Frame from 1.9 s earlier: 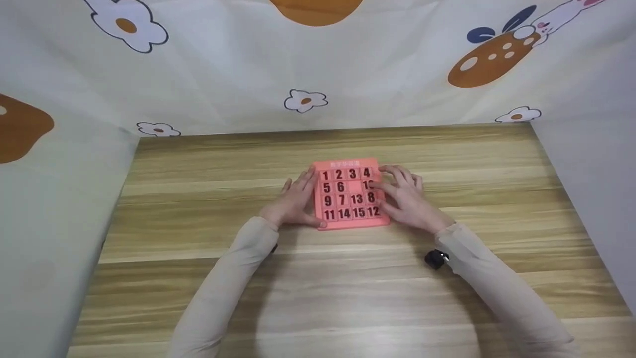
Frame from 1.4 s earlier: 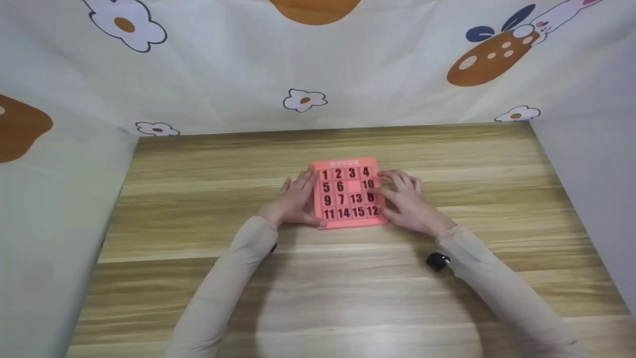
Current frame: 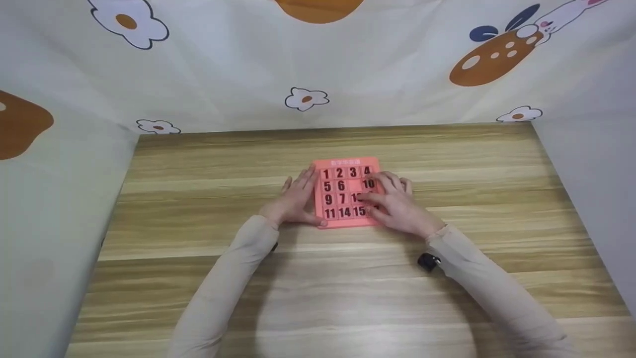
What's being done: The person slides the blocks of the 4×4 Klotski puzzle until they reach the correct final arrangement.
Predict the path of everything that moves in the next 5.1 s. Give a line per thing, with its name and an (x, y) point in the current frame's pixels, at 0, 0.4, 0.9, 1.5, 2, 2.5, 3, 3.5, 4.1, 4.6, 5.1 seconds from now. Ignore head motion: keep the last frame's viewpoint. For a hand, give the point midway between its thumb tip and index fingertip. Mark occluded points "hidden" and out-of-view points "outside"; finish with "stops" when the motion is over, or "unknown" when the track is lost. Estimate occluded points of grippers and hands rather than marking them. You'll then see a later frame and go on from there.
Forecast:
pink number 7 tile: (343, 199) (343, 199) (343, 199) (343, 199) (350, 198) (357, 197) stops
pink number 12 tile: (373, 210) (373, 210) (373, 210) (373, 210) (373, 210) (373, 210) (373, 210) (373, 210) (373, 210) (359, 211) (359, 211)
pink number 13 tile: (357, 198) (357, 197) (356, 196) (355, 185) stops
pink number 14 tile: (345, 212) (345, 212) (345, 212) (345, 212) (345, 212) (345, 212) (345, 212) (343, 206) (343, 199) stops
pink number 15 tile: (359, 211) (359, 211) (359, 211) (359, 211) (359, 211) (359, 211) (359, 211) (359, 211) (344, 212) stops
right hand: (358, 206) (356, 205) (356, 207) (354, 195) (349, 208) (337, 211) (346, 211) (351, 218) (352, 223) (366, 219) (372, 206)

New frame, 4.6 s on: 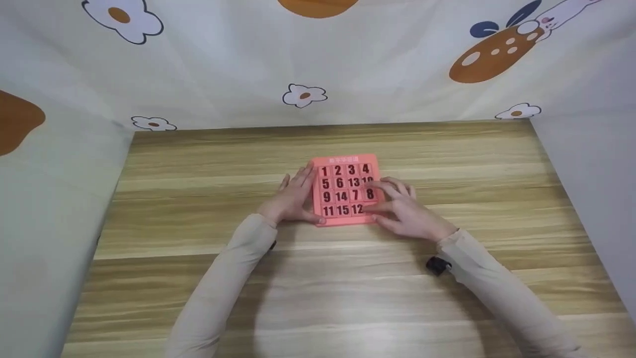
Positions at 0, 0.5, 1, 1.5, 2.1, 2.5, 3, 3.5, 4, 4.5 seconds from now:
pink number 7 tile: (356, 195) (356, 195) (356, 195) (356, 195) (356, 195) (353, 183) stops
pink number 8 tile: (370, 194) (370, 195) (370, 195) (373, 209) (373, 209) (373, 209) (373, 209) (372, 208) (370, 195) (370, 195)
pink number 10 tile: (368, 181) (368, 181) (368, 181) (368, 183) (370, 195) (370, 195) (368, 195) (355, 196) stops
pink number 12 tile: (358, 209) (357, 209) (357, 209) (357, 209) (357, 209) (357, 209) (357, 209) (357, 209) (358, 210) (372, 208)
pink number 13 tile: (354, 182) (354, 182) (354, 182) (354, 182) (368, 182) stops
right hand: (364, 216) (371, 204) (371, 206) (365, 194) (363, 193) (360, 194) (375, 204) (373, 217) (364, 220) (362, 209)

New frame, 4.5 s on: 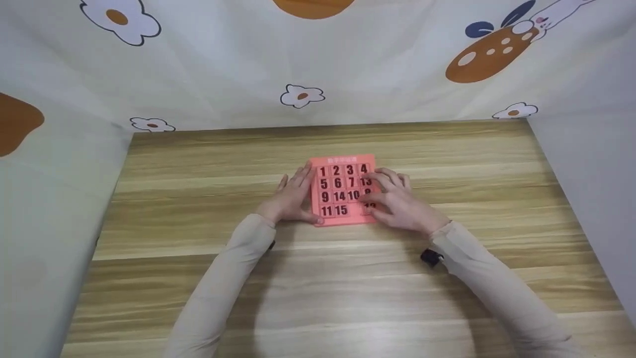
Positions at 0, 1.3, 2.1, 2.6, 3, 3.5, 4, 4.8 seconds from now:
pink number 6 tile: (338, 183) (338, 183) (338, 183) (338, 183) (338, 183) (338, 183) (338, 183) (339, 197)
pink number 8 tile: (368, 194) (368, 194) (368, 194) (368, 194) (366, 188) (366, 181) stops
pink number 10 tile: (354, 196) (356, 209) stops
pink number 13 tile: (366, 182) hidden hidden (355, 182) (352, 183) (352, 183) (353, 195) (353, 195)
pink number 14 tile: (339, 197) (341, 196) (353, 196) (353, 196) (353, 196) (367, 194) stops
right hand: (360, 208) (341, 209) (348, 194) (360, 190) (364, 200) (364, 198) (352, 202) (344, 206)

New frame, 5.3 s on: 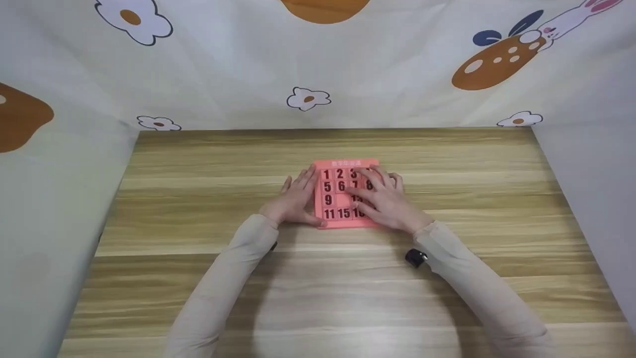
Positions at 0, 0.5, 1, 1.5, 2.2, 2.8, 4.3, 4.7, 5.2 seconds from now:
pink number 13 tile: (357, 199) (357, 199) (357, 199) (357, 199) (357, 199) (343, 200) stops
pink number 15 tile: (344, 213) (344, 213) (344, 213) (344, 213) (344, 213) (344, 213) (344, 214) (344, 213) (359, 213)
right hand: (345, 200) (358, 201) (365, 202) (361, 210) (355, 212) (352, 212) (348, 228) (351, 226) (351, 212)

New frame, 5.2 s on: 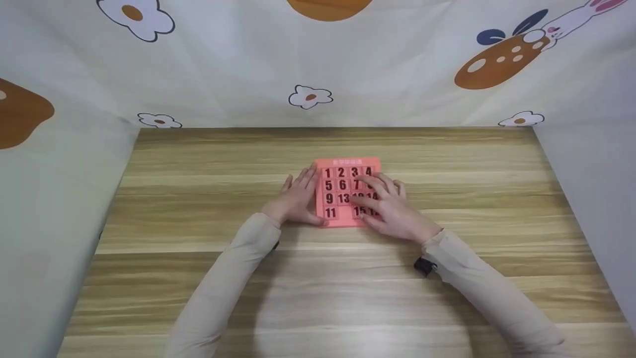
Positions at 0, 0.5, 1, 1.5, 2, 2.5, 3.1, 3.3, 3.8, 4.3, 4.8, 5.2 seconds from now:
pink number 9 tile: (330, 199) (330, 199) (330, 199) (330, 199) (330, 199) (330, 199) (330, 199) (329, 199) (330, 212) stops
pink number 10 tile: (358, 197) (356, 198) (344, 199) (344, 199) (344, 199) (344, 199) (344, 199) (344, 199) (337, 199) (329, 199) stops
pink number 11 tile: (331, 213) (331, 213) (331, 213) (331, 213) (331, 212) (345, 212) (345, 212) (345, 212) (345, 212) (345, 210) (344, 198) (344, 198)
pink number 13 tile: (344, 198) (345, 212) (345, 212) (345, 213) (360, 212) (360, 212) (360, 212) (360, 212) (360, 212) (360, 212) (360, 212) (349, 212)
pink number 15 tile: (360, 212) (360, 212) (359, 211) (358, 198) stops
right hand: (352, 211) (357, 212) (356, 218) (347, 221) (333, 226) (351, 218) (339, 214) (332, 214) (339, 212) (348, 218) (368, 215) (356, 222)

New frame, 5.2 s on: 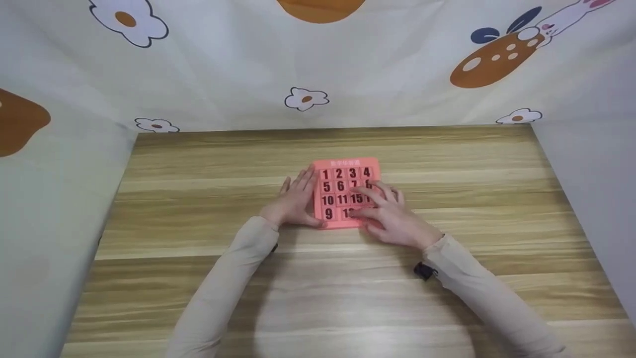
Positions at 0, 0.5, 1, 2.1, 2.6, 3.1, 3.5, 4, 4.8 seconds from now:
pink number 10 tile: (328, 201) (328, 201) (328, 201) (328, 201) (328, 201) (328, 201) (328, 201) (328, 200) (342, 200)
pink number 11 tile: (343, 200) (343, 200) (343, 200) (343, 200) (343, 200) (342, 200) (357, 199) stops
pink number 14 tile: (370, 198) (370, 198) (356, 199) (356, 199) (356, 199) (358, 212) stops
pink number 15 tile: (357, 199) (357, 211) (358, 212) (368, 211) (372, 212) (372, 212) (372, 212) hidden hidden
right hand: (354, 223) (358, 219) (363, 212) (367, 222) (357, 208) (349, 212) (359, 208) (326, 213) (336, 218)

